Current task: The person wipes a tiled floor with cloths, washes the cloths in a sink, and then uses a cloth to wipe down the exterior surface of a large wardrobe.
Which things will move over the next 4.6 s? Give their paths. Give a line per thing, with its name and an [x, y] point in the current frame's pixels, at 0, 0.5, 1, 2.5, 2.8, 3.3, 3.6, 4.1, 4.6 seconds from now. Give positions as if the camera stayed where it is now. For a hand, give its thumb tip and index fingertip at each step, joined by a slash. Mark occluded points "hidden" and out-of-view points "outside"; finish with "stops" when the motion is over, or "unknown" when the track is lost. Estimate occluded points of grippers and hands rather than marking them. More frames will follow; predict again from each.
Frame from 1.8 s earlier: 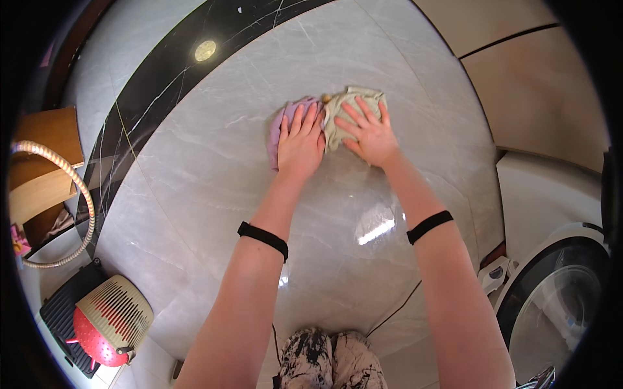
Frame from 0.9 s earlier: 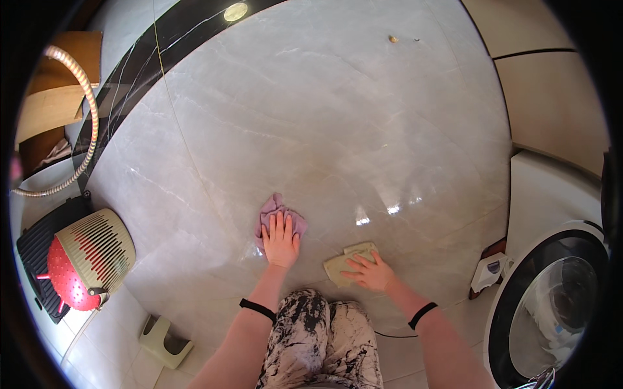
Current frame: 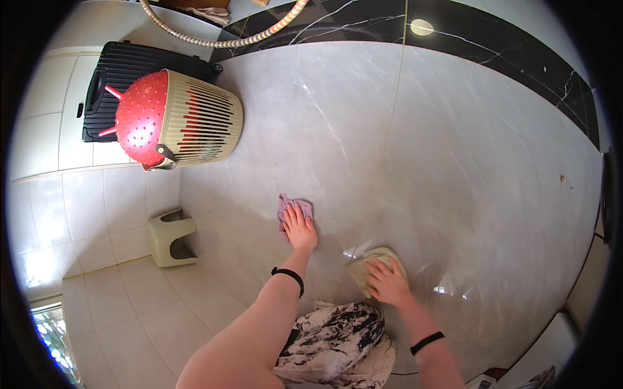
purple cloth: [295, 214] [290, 160] [288, 99] [382, 31] [376, 29] [369, 21] [437, 31] [462, 29] [549, 83]
pale green cloth: [376, 269] [402, 172] [440, 120] [420, 69] [416, 62] [513, 72] [536, 132] [547, 122] [544, 121]
left hand: [307, 219]/[295, 205] [304, 159]/[291, 148] [302, 97]/[291, 90] [394, 38]/[392, 27] [388, 37]/[385, 25] [379, 33]/[378, 20] [447, 44]/[448, 32] [474, 46]/[475, 34] [548, 96]/[558, 97]
right hand: [371, 289]/[368, 273] [396, 193]/[393, 167] [434, 137]/[432, 113] [410, 82]/[407, 62] [404, 74]/[401, 54] [503, 70]/[517, 69] [522, 130]/[537, 123] [535, 117]/[547, 112] [530, 113]/[543, 108]

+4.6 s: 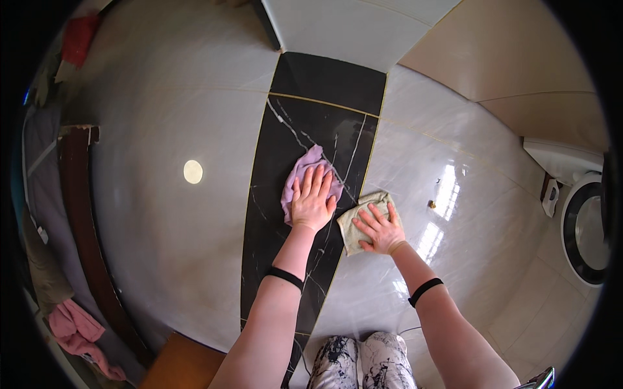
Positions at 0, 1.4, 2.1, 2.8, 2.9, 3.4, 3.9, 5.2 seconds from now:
purple cloth: [311, 183] [385, 141] [328, 88] [279, 143] [283, 139] [345, 120] [346, 120] [371, 165]
pale green cloth: [368, 222] [391, 223] [392, 223] [387, 264] [408, 266] [494, 177] [419, 106] [472, 185]
left hand: [333, 198]/[329, 172] [395, 160]/[386, 126] [343, 88]/[321, 72] [289, 141]/[266, 127] [296, 139]/[271, 127] [355, 128]/[344, 104] [356, 128]/[347, 103] [360, 153]/[358, 148]
right hand: [361, 243]/[354, 219] [379, 239]/[384, 214] [380, 237]/[386, 213] [375, 272]/[386, 255] [395, 269]/[410, 256] [487, 174]/[499, 176] [402, 108]/[413, 92] [476, 194]/[476, 185]

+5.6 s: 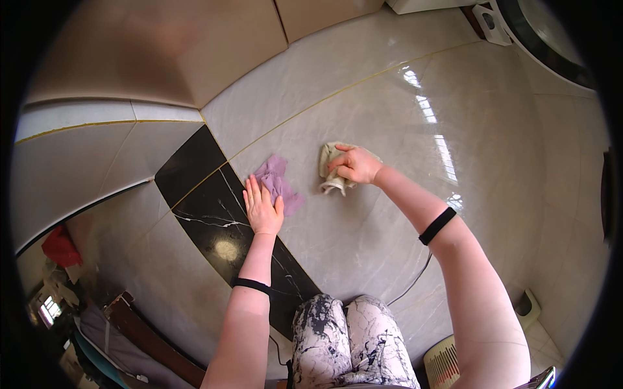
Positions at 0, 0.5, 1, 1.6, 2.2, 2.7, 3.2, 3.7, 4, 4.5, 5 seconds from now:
purple cloth: [274, 185] [277, 186] [277, 184] [276, 184] [277, 186] [290, 182] [400, 242] [335, 244] [329, 242] [343, 241] [399, 243]
pale green cloth: [341, 167] [417, 189] [335, 176] [448, 178] [321, 137] [394, 199] [443, 197] [399, 254] [370, 266] [277, 280] [266, 253]
left hand: [278, 196]/[262, 179] [278, 198]/[263, 182] [277, 198]/[260, 183] [276, 197]/[261, 183] [278, 199]/[263, 185] [289, 189]/[279, 177] [390, 250]/[397, 244] [320, 240]/[326, 238] [320, 234]/[325, 225] [273, 268]/[268, 252] [273, 250]/[260, 233]
right hand: [341, 171]/[330, 172] [428, 189]/[423, 177] [331, 194]/[328, 177] [452, 182]/[460, 176] [316, 155]/[313, 136] [397, 208]/[393, 205] [435, 204]/[442, 199] [397, 261]/[399, 257] [371, 270]/[374, 264] [307, 278]/[301, 255] [402, 244]/[408, 237]

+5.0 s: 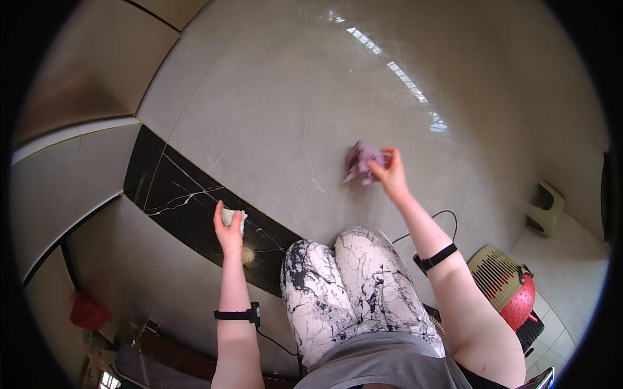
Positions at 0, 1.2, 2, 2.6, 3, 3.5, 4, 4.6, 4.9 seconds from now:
purple cloth: [364, 162] [269, 183] [420, 188] [359, 183] [413, 180] [313, 197] [313, 191] [121, 176] hidden
pale green cloth: [233, 219] [232, 213] [231, 214] [235, 210] [235, 211] [221, 253] [252, 247] [91, 302] hidden
left hand: [238, 213]/[222, 202] [240, 210]/[224, 198] [237, 210]/[222, 197] [242, 207]/[221, 193] [244, 207]/[227, 194] [230, 241]/[213, 215] [256, 240]/[240, 217] [92, 308]/[78, 278] unknown
right hand: [370, 163]/[374, 154] [275, 194]/[269, 181] [416, 195]/[421, 188] [359, 199]/[355, 193] [414, 179]/[419, 173] [310, 196]/[306, 181] [296, 193]/[287, 176] [48, 255]/[39, 220] unknown

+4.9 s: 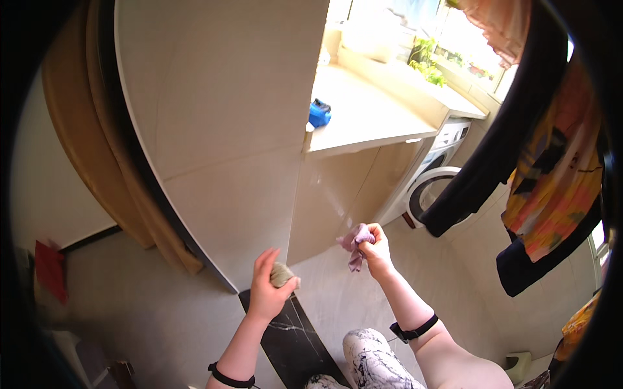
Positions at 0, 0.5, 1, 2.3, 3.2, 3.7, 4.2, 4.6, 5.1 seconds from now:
purple cloth: [356, 244] [365, 134] [363, 146] [343, 110] stops
pale green cloth: [282, 277] [362, 140] [352, 138] [339, 118] [332, 123] [339, 125] [346, 97] [359, 77] [361, 46]
chrome faucet with lever: hidden [321, 49] [321, 49] [321, 49] [329, 44] [327, 29] stops
left hand: [295, 279]/[278, 251] [366, 148]/[364, 119] [353, 142]/[354, 116] [320, 107]/[333, 113] [327, 113]/[321, 125] [331, 113]/[331, 127] [347, 96]/[351, 101] [354, 73]/[346, 69] [355, 47]/[351, 44]
right hand: [361, 245]/[362, 233] [360, 138]/[369, 129] [359, 150]/[365, 130] [347, 93]/[340, 93] [326, 52]/[323, 60] [332, 70]/[328, 73] [354, 92]/[351, 96] [361, 73]/[360, 72] [362, 36]/[359, 31]

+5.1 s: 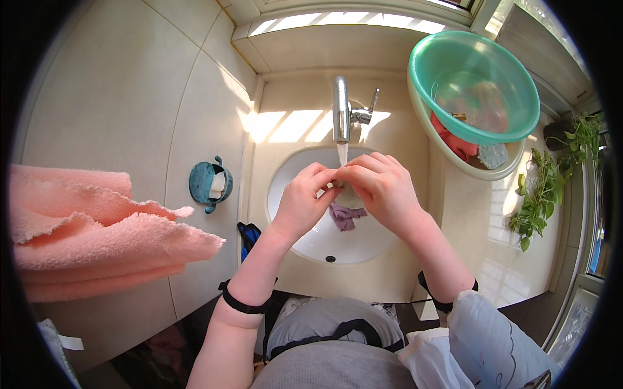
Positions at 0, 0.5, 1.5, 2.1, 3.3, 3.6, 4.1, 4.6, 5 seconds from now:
purple cloth: [345, 215] [345, 215] [344, 209] [342, 210] [350, 199] [347, 199] [351, 198] [340, 184] [341, 188]
pale green cloth: [349, 193] [359, 135] [347, 128] stops
left hand: [338, 189]/[337, 178] [353, 133]/[349, 106] [333, 148]/[315, 120] [330, 208]/[334, 207] [345, 181]/[352, 180] [339, 177]/[343, 172] [341, 178]/[347, 182] [337, 178]/[343, 178] [335, 182]/[338, 178]
right hand: [353, 182]/[345, 177] [382, 107]/[369, 102] [361, 212]/[358, 205] [349, 206]/[356, 192] [346, 182]/[349, 177] [346, 178]/[348, 173] [353, 175]/[356, 174] [341, 184]/[343, 178] [346, 171]/[351, 167]

